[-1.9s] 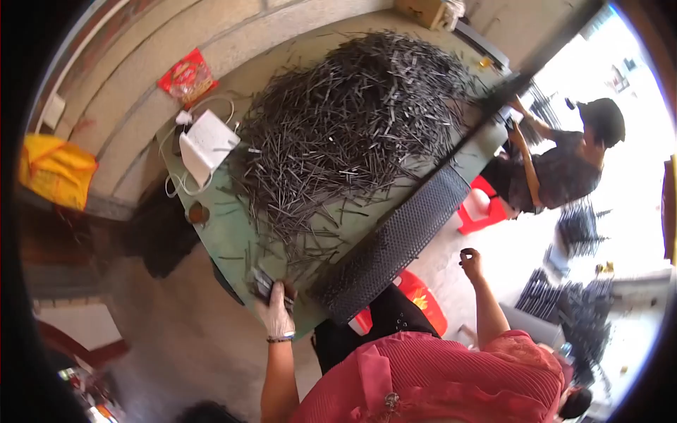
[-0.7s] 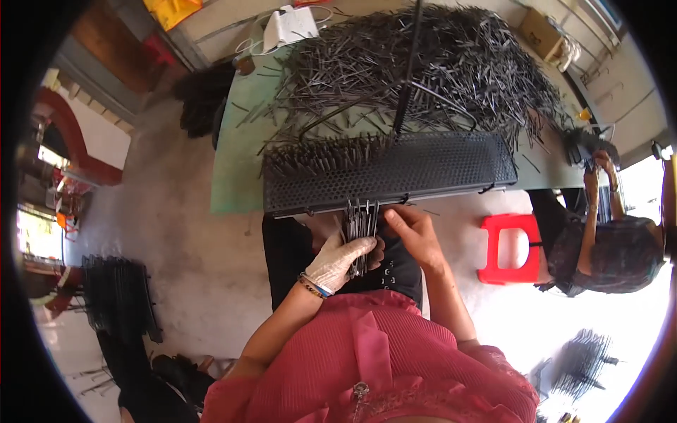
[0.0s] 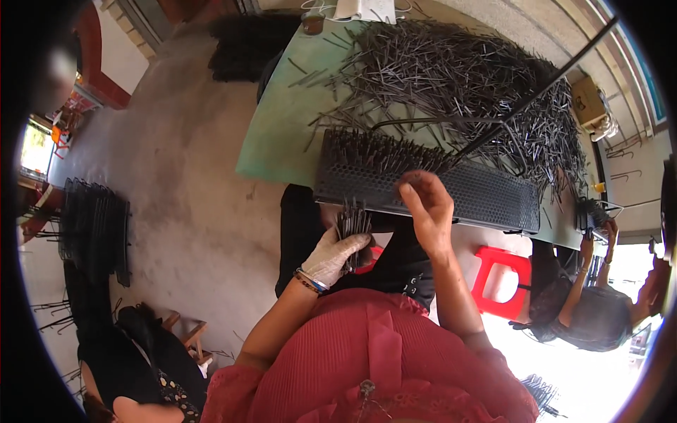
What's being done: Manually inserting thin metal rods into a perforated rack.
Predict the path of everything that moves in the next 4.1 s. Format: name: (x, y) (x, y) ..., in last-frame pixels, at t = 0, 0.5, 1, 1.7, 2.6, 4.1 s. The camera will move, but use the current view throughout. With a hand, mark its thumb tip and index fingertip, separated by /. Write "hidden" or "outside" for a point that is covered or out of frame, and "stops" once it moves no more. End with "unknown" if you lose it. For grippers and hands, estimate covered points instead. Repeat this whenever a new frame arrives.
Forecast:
bundle of thin dark metal rods: (353, 233) (331, 226) (331, 222) (331, 223) (334, 222) (341, 221)
left hand: (365, 235)/(368, 230) (343, 225)/(349, 220) (343, 223)/(349, 221) (343, 224)/(349, 223) (346, 225)/(352, 222) (351, 225)/(358, 227)
right hand: (404, 187)/(405, 177) (338, 148)/(342, 132) (342, 152)/(345, 136) (335, 161)/(329, 151) (335, 169)/(333, 158) (351, 148)/(355, 140)

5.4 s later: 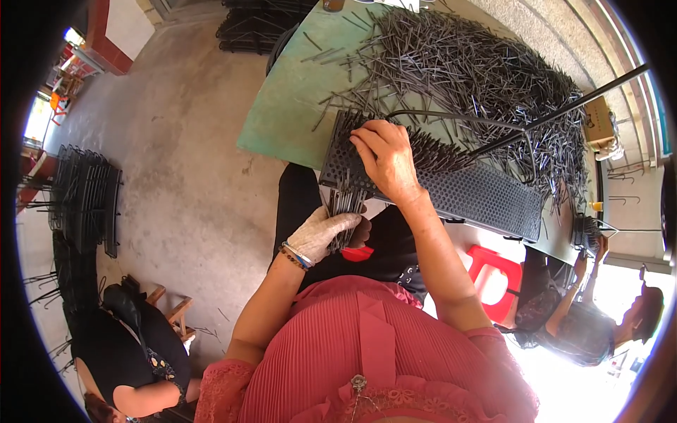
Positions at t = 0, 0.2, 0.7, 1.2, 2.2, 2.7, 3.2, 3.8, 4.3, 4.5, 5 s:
left hand: (357, 215)/(362, 213) (357, 216)/(362, 211) (369, 232)/(374, 221) (363, 214)/(368, 211) (361, 213)/(367, 214) (362, 214)/(366, 215) (363, 214)/(367, 213) (365, 214)/(370, 209) (374, 211)/(380, 208) (373, 210)/(378, 208) (368, 209)/(372, 210)
right hand: (357, 142)/(357, 132) (353, 149)/(351, 139) (360, 183)/(357, 185) (386, 134)/(391, 129) (376, 143)/(379, 131) (371, 148)/(375, 133) (377, 148)/(379, 140) (365, 188)/(369, 179) (382, 184)/(380, 182) (380, 186)/(379, 185) (393, 138)/(397, 129)

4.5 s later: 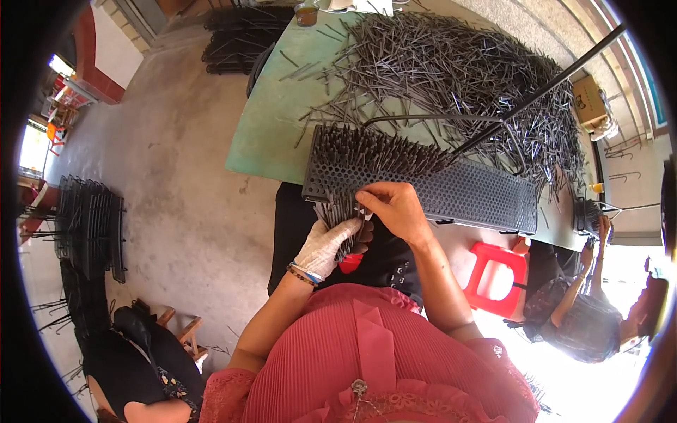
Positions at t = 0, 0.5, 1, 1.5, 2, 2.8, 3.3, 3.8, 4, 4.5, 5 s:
bundle of thin dark metal rods: (340, 216) (340, 216) (340, 220) (340, 222) (343, 222) (327, 231) (321, 236) (329, 226) stops
left hand: (356, 219)/(362, 217) (352, 219)/(357, 220) (356, 228)/(359, 224) (355, 228)/(361, 225) (359, 230)/(366, 223) (341, 234)/(343, 229) (336, 240)/(340, 235) (343, 231)/(350, 231) stops
right hand: (361, 196)/(361, 194) (368, 147)/(372, 137) (360, 159)/(361, 147) (361, 162)/(360, 149) (361, 202)/(359, 196) (339, 144)/(341, 134) (322, 143)/(326, 133) (321, 158)/(320, 144) (322, 159)/(319, 147) stops

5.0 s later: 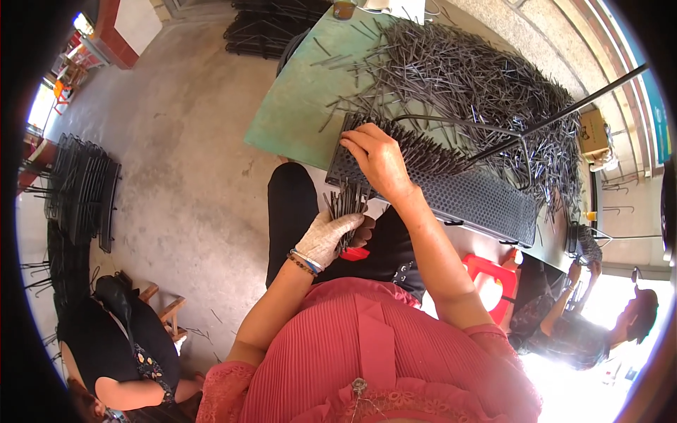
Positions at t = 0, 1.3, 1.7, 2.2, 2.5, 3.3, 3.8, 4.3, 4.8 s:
left hand: (359, 217)/(366, 216) (353, 210)/(357, 207) (354, 211)/(359, 208) (356, 203)/(362, 200) (359, 206)/(364, 200) (355, 205)/(358, 200) stops
right hand: (348, 144)/(349, 136) (364, 145)/(352, 127) (367, 153)/(359, 136) (378, 168)/(375, 169) (380, 138)/(382, 129) (365, 144)/(369, 130) (361, 153)/(362, 142) (364, 146)/(368, 140) (359, 148)/(363, 142)

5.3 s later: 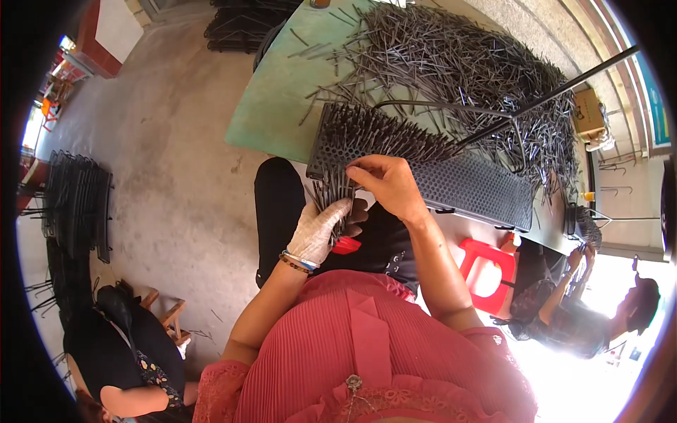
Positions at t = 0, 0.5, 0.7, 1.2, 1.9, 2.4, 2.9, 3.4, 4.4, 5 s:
bundle of thin dark metal rods: (334, 198) (332, 195) (331, 195) (330, 196) (325, 196) (308, 195) (316, 199) (312, 200) (318, 197) (321, 195)
left hand: (345, 200)/(352, 196) (343, 198)/(349, 198) (343, 198)/(349, 197) (342, 200)/(347, 197) (339, 200)/(349, 196) (322, 193)/(331, 190) (324, 198)/(331, 199) (323, 202)/(328, 200) (332, 199)/(338, 195) (332, 199)/(338, 190)
right hand: (351, 171)/(350, 170) (375, 128)/(376, 120) (371, 130)/(373, 124) (363, 143)/(365, 132) (337, 178)/(343, 169) (337, 166)/(338, 161) (327, 127)/(331, 112) (317, 139)/(321, 129) (345, 127)/(349, 119) (342, 129)/(344, 120)

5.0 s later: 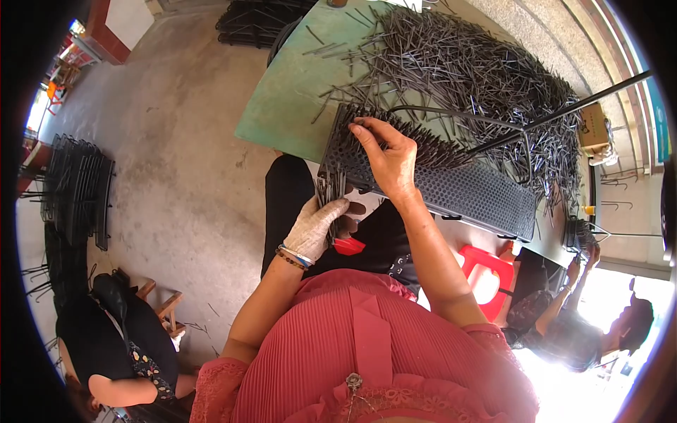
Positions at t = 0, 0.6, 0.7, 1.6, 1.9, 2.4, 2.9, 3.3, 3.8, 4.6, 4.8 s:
bundle of thin dark metal rods: (331, 195) (331, 195) (331, 195) (336, 201) (335, 198) (337, 198) (337, 196) (335, 201) (341, 200) stops
left hand: (343, 199)/(348, 191) (342, 201)/(348, 194) (342, 202)/(348, 195) (348, 204)/(353, 202) (347, 204)/(352, 200) (349, 204)/(354, 199) (345, 202)/(350, 197) (347, 197)/(352, 195) (349, 200)/(354, 198) (352, 205)/(359, 199) (353, 207)/(359, 200)
right hand: (357, 130)/(359, 121) (354, 132)/(357, 121) (352, 133)/(355, 123) (344, 147)/(342, 132) (345, 147)/(345, 133) (345, 147)/(340, 133) (354, 159)/(358, 146) (366, 175)/(365, 171) (369, 134)/(373, 124) (357, 147)/(355, 135) (350, 148)/(349, 137)

